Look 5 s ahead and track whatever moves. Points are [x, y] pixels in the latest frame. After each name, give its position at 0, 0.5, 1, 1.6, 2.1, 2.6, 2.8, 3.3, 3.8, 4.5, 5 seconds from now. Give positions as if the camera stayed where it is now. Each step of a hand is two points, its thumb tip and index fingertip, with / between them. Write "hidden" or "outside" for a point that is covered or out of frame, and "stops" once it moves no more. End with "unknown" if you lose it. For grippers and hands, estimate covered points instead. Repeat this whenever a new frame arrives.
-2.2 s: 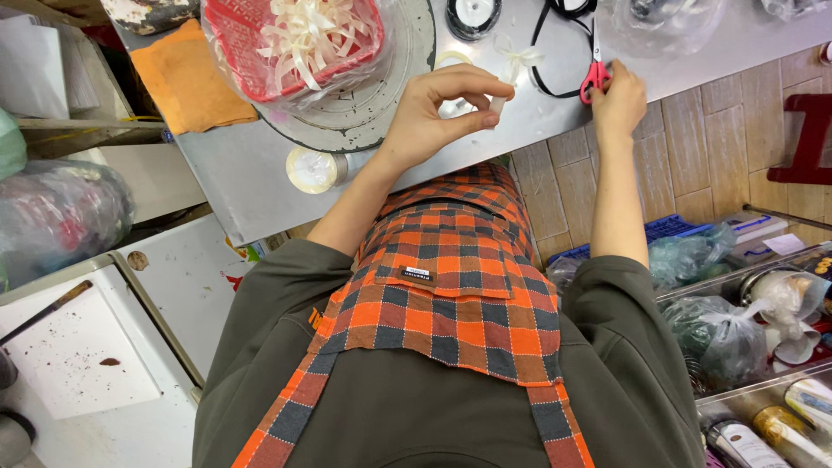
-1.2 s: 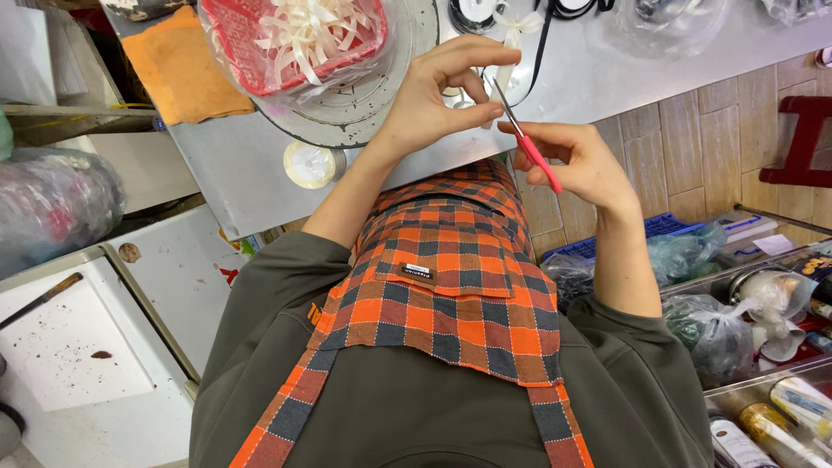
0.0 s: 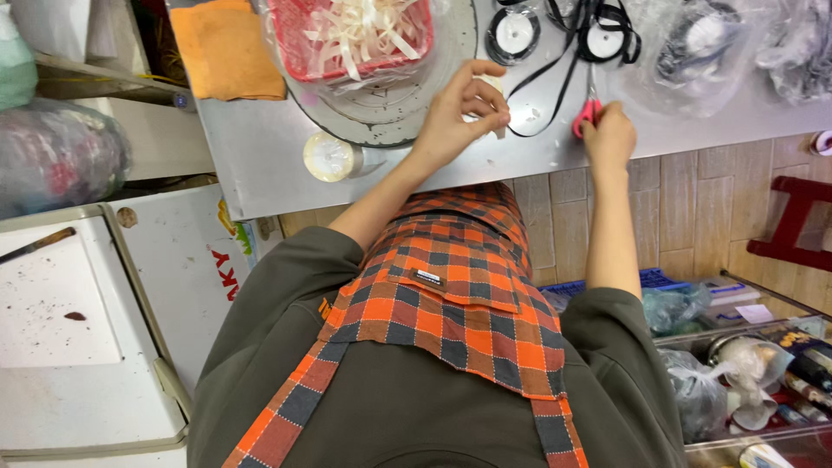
red-handled scissors: [590, 107] [525, 108] [433, 103] stops
cream ribbon strip: [502, 124] [495, 97] [521, 55] [478, 94] [518, 59] [492, 70] [492, 64] [490, 81] [491, 72] [495, 82] [495, 86]
left hand: [507, 117]/[501, 72] [500, 83]/[486, 41] [483, 66]/[483, 75] [463, 91]/[453, 100] [465, 81]/[465, 94] [459, 77]/[469, 66] [473, 71]/[481, 48] [457, 93]/[458, 79] [474, 91]/[481, 62] [483, 96]/[488, 72] [478, 104]/[491, 75]
right hand: [584, 121]/[603, 110] [508, 116]/[517, 93] [542, 35]/[543, 52] [490, 91]/[488, 99] [582, 17]/[560, 44] [528, 59]/[528, 46] [527, 62]/[521, 44] [535, 66]/[529, 58] [515, 75]/[517, 61] [493, 81]/[489, 80] [502, 92]/[492, 83]

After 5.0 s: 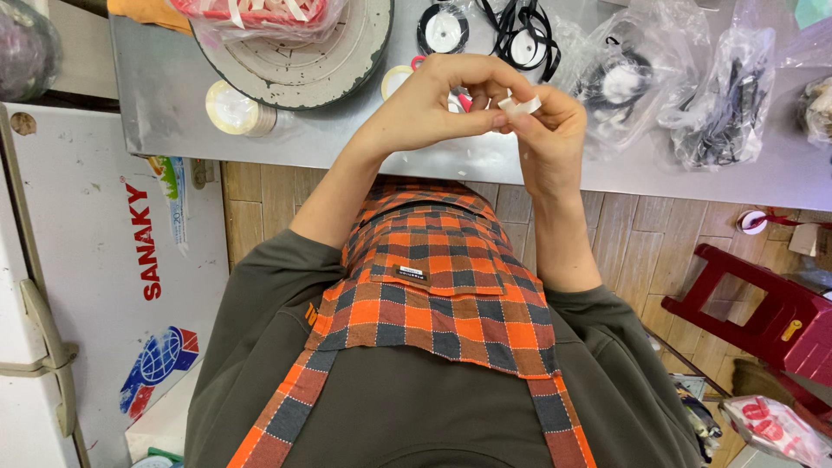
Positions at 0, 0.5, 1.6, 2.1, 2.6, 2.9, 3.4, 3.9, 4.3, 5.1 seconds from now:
cream ribbon strip: [519, 107] [503, 122] [519, 104] [517, 105] [531, 105] [527, 114] [510, 117] [512, 114] [509, 113] [517, 114]
left hand: [503, 122]/[523, 97] [498, 110]/[482, 79] [464, 71]/[466, 76] [513, 125]/[491, 54] [499, 111]/[492, 58] [479, 95]/[498, 63] [488, 100]/[489, 86] [491, 93]/[486, 78] [483, 86]/[487, 69] [501, 103]/[505, 93]
right hand: [521, 113]/[511, 100] [527, 131]/[517, 125] [565, 122]/[571, 110] [578, 115]/[591, 107] [518, 104]/[528, 95] [520, 105]/[538, 109] [505, 116]/[527, 117] [510, 107]/[527, 107] [530, 117]/[539, 100] [533, 91]/[508, 96]

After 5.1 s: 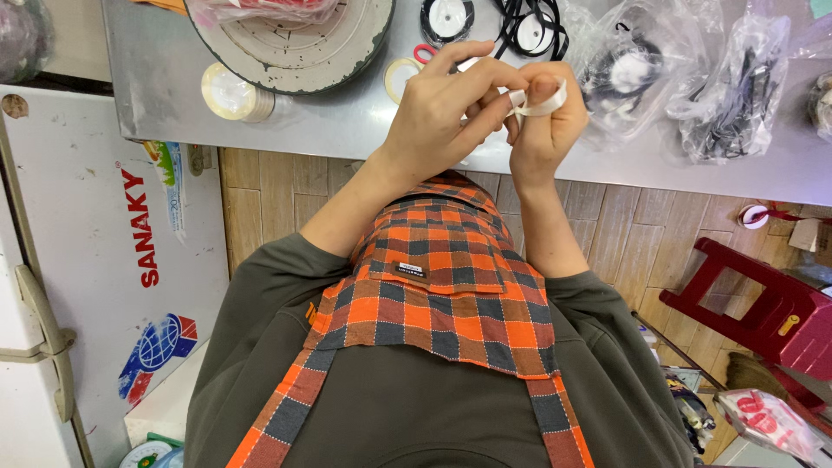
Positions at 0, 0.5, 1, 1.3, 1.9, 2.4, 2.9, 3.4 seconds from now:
cream ribbon strip: [528, 107] [548, 82] [560, 100] [548, 74] [531, 84] [531, 82] [526, 87] [523, 85]
left hand: [512, 94]/[517, 84] [511, 97]/[503, 55] [503, 127]/[479, 83] [492, 95]/[486, 64] [513, 75]/[519, 60] [503, 66]/[500, 52] [511, 63]/[503, 53] [508, 77]/[488, 49]
right hand: [545, 82]/[519, 87] [595, 67]/[607, 32] [612, 49]/[630, 46] [586, 42]/[596, 44] [547, 69]/[565, 72] [557, 77]/[574, 74] [543, 73]/[563, 68] [550, 78]/[563, 115]

